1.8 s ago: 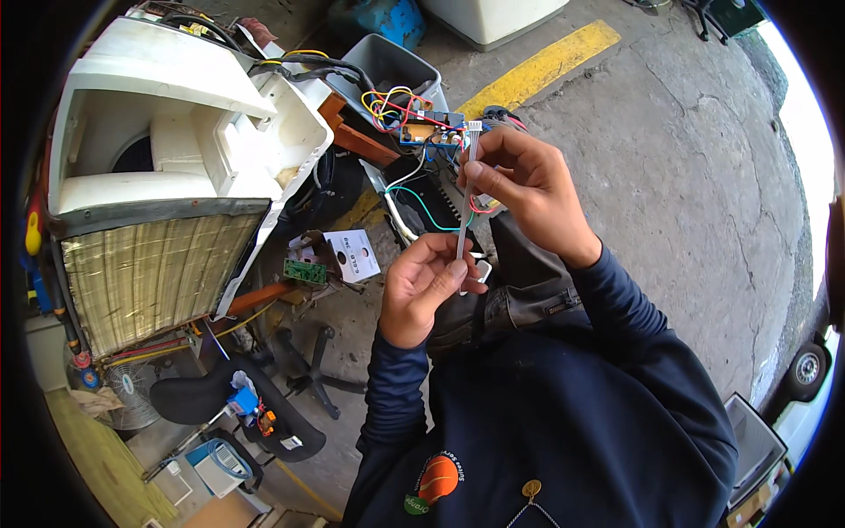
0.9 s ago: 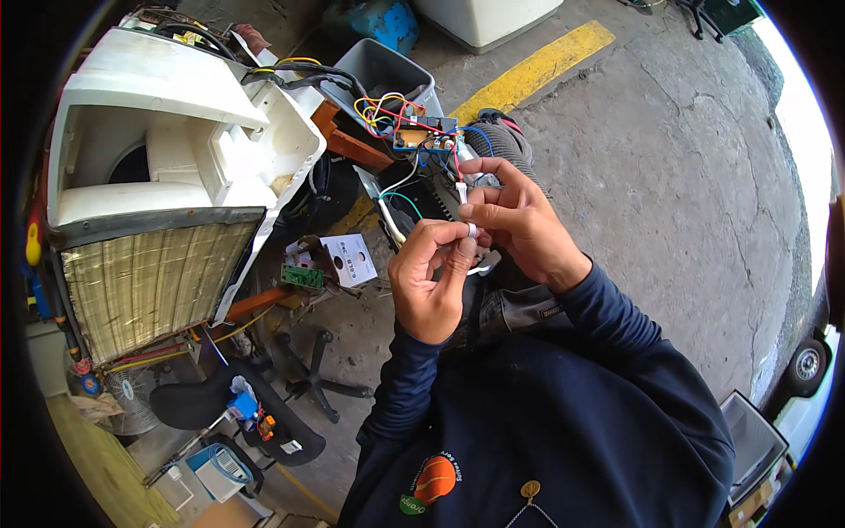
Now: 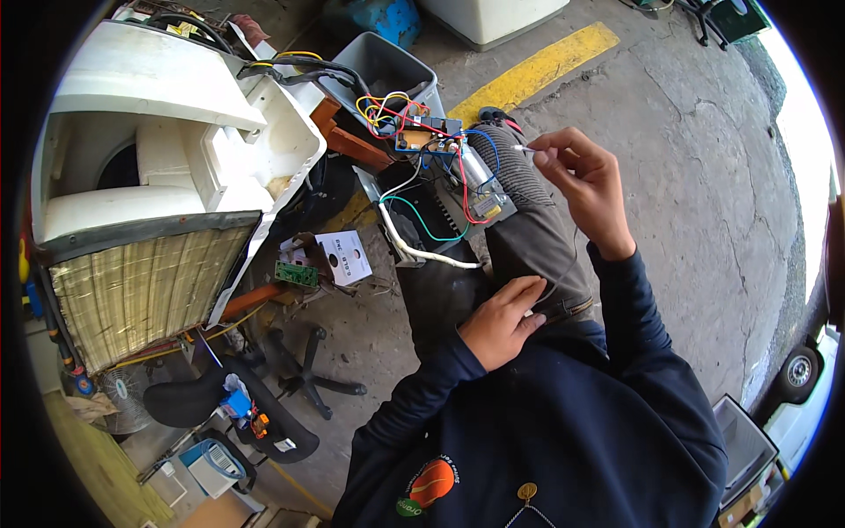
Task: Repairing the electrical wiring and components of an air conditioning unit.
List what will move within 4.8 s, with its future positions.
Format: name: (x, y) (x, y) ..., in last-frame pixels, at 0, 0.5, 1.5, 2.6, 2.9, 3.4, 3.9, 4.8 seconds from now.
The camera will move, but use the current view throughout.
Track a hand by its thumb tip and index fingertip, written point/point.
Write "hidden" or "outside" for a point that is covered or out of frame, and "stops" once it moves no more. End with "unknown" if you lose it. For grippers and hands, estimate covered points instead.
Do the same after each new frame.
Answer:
white ribbon cable: (527, 150) (496, 152) (499, 236) (500, 236) (504, 240) (510, 242) (485, 192) (467, 184)
metal control box with capacitor: (436, 206) (436, 206) (436, 206) (436, 206) (436, 206) (436, 206) (436, 206) (461, 225)
left hand: (539, 312)/(545, 287) (371, 154)/(373, 145) (436, 158)/(407, 123) (435, 156)/(411, 121) (434, 158)/(410, 125) (436, 154)/(413, 119) (365, 199)/(364, 196) (390, 224)/(401, 207)
right hand: (539, 156)/(532, 147) (506, 157)/(504, 158) (446, 134)/(450, 136) (446, 133)/(444, 133) (447, 136)/(445, 136) (451, 142)/(443, 133) (553, 211)/(547, 191) (529, 165)/(510, 170)

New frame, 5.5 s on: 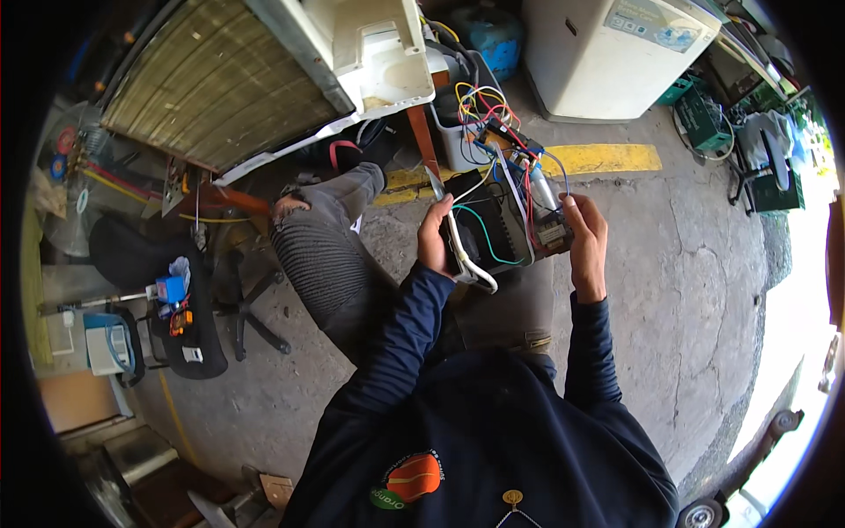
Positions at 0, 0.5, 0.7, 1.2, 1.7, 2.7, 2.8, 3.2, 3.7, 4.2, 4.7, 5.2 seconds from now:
white ribbon cable: (515, 198) (499, 213) (494, 209) (492, 214) (474, 217) (485, 202) (484, 195) (484, 190) (435, 182) (457, 188) (466, 211) (452, 202)
circuit board with coloured wires: (507, 141) (499, 152) (496, 149) (496, 151) (492, 161) (490, 139) (488, 136) (487, 150) (466, 159) (503, 156) (504, 182) (483, 182)
metal control box with capacitor: (502, 214) (484, 203) (475, 200) (480, 203) (474, 215) (475, 193) (472, 189) (477, 192) (470, 193) (475, 203) (478, 212) (471, 202)
left hand: (442, 201)/(456, 202) (441, 221)/(449, 223) (429, 203)/(441, 202) (433, 206)/(447, 207) (419, 198)/(428, 200) (458, 185)/(453, 188) (459, 185)/(445, 180) (488, 221)/(477, 207) (447, 202)/(447, 202) (450, 210)/(440, 201) (464, 230)/(455, 198) (464, 208)/(428, 166)
right hand: (571, 200)/(558, 203) (559, 203)/(551, 203) (549, 197)/(545, 197) (548, 184)/(537, 193) (563, 205)/(544, 216) (487, 285)/(491, 280) (521, 223)/(527, 216) (493, 147)/(495, 145) (472, 147)/(477, 142) (515, 146)/(516, 132) (511, 166)/(506, 167) (493, 166)/(484, 165)

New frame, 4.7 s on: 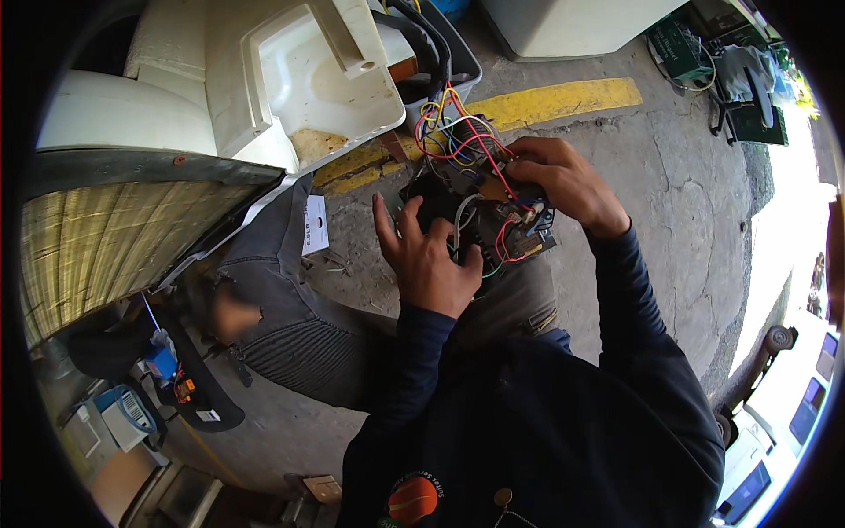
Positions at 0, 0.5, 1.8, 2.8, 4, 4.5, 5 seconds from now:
white ribbon cable: (458, 220) (443, 222) hidden (446, 199) hidden hidden (458, 195)
circuit board with coloured wires: (506, 189) (479, 191) (470, 184) (488, 176) (519, 174) (518, 193) (512, 213)
metal control box with capacitor: (475, 224) (469, 223) (471, 217) (475, 215) (485, 208) (485, 211) (480, 214)
left hand: (462, 248)/(444, 212) (460, 228)/(406, 187) (447, 220)/(438, 212) (460, 212)/(446, 190) (480, 199)/(466, 187) (466, 208)/(459, 192) (456, 207)/(459, 180)
right hand: (516, 172)/(505, 165) (492, 175)/(476, 165) (488, 196)/(481, 150) (513, 185)/(490, 141) (532, 168)/(524, 155) (533, 185)/(519, 173) (515, 198)/(498, 194)

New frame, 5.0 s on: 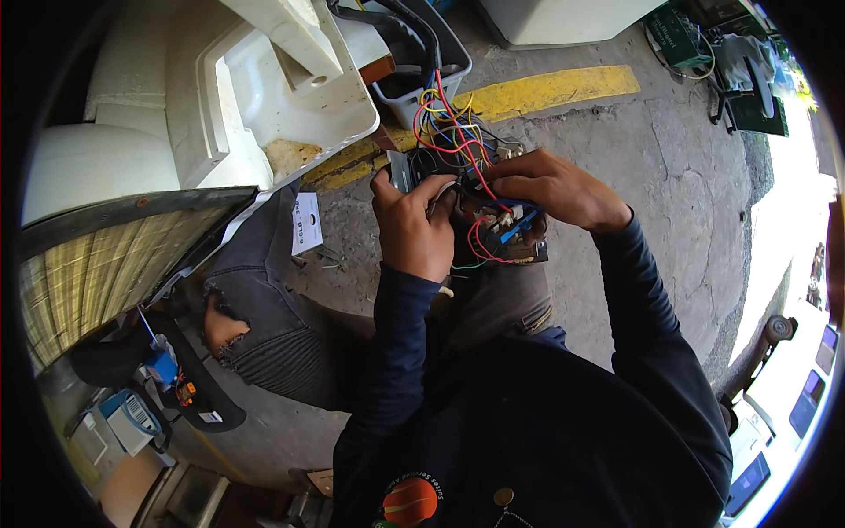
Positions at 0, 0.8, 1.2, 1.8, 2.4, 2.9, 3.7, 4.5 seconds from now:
white ribbon cable: (445, 193) (439, 214) (446, 227) (438, 193) (444, 197) (441, 192) (450, 201) hidden
circuit board with coloured wires: (502, 211) (469, 196) (480, 210) (472, 177) (478, 180) (482, 178) (488, 184) (470, 187)
metal control box with capacitor: (469, 211) (452, 211) (468, 211) (467, 166) (462, 165) (471, 165) (478, 166) (457, 171)
left hand: (443, 204)/(446, 177) (397, 191)/(390, 176) (410, 200)/(412, 164) (394, 187)/(415, 158) (396, 205)/(417, 183) (380, 194)/(389, 200) (420, 204)/(385, 156) (438, 214)/(391, 145)
right hand: (505, 196)/(487, 190) (472, 194)/(481, 166) (491, 206)/(498, 169) (470, 195)/(491, 131) (514, 186)/(501, 141) (553, 141)/(547, 118) (548, 151)/(531, 130) (460, 214)/(488, 154)

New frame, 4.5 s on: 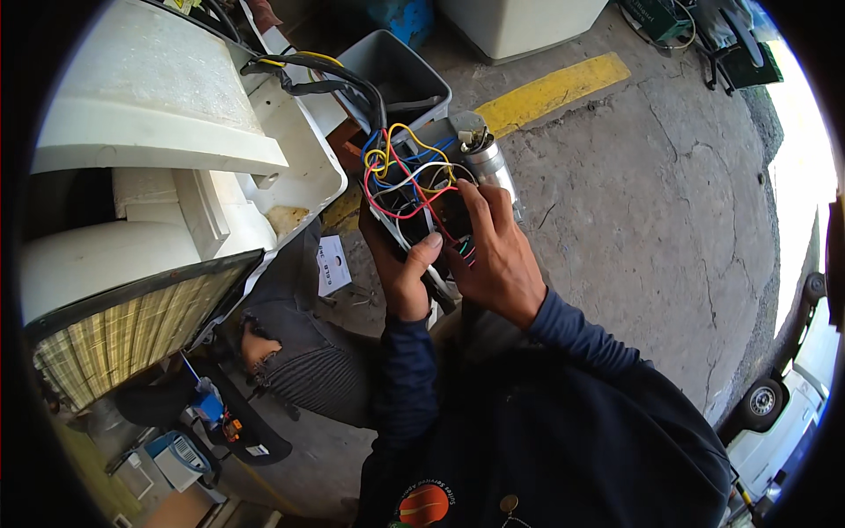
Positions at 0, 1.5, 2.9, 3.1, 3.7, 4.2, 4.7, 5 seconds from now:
circuit board with coloured wires: (453, 218) (466, 238) (448, 239) (453, 241) (464, 243) (457, 235) (452, 225) (450, 224)
metal control box with capacitor: (442, 205) (425, 210) (419, 200) (419, 200) (425, 201) stops
left hand: (430, 247)/(381, 191) (403, 246)/(374, 218) (447, 284)/(366, 211) (447, 284)/(367, 210) (449, 286)/(373, 206) (456, 272)/(377, 203) (426, 258)/(356, 204) (427, 267)/(369, 202)
right hand: (451, 243)/(461, 185) (484, 261)/(486, 223) (467, 202)/(457, 184) (473, 205)/(464, 188) (482, 194)/(475, 177) (488, 196)/(482, 186) (479, 181)/(480, 157) (480, 183)/(479, 159)

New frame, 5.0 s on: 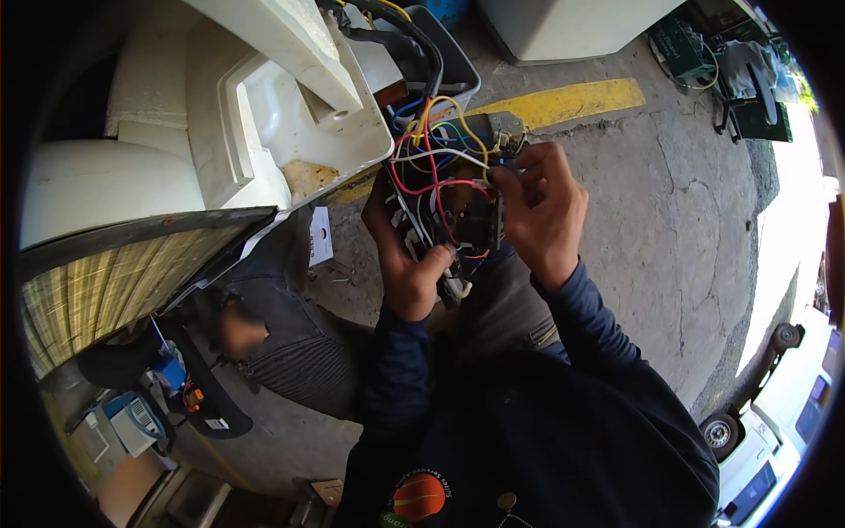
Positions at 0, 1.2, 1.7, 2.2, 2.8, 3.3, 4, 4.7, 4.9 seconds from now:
circuit board with coloured wires: (475, 214) (468, 216) (457, 216) (449, 208) (452, 203) (445, 196) (461, 206) (454, 212) (440, 206)
metal control box with capacitor: (456, 191) (442, 197) (446, 192) (448, 191) (456, 193) (461, 191) (474, 207) (466, 211) (457, 208)
left hand: (443, 254)/(390, 175) (432, 230)/(380, 182) (437, 239)/(393, 193) (426, 250)/(395, 176) (436, 232)/(393, 173) (416, 222)/(384, 169) (419, 240)/(421, 189) (393, 234)/(401, 211) (387, 230)/(397, 210)
right hand: (512, 178)/(518, 155) (476, 218)/(483, 189) (464, 205)/(474, 186) (456, 201)/(463, 166) (468, 222)/(464, 190) (455, 226)/(456, 185) (467, 245)/(460, 199) (460, 242)/(459, 210) (459, 240)/(450, 204)

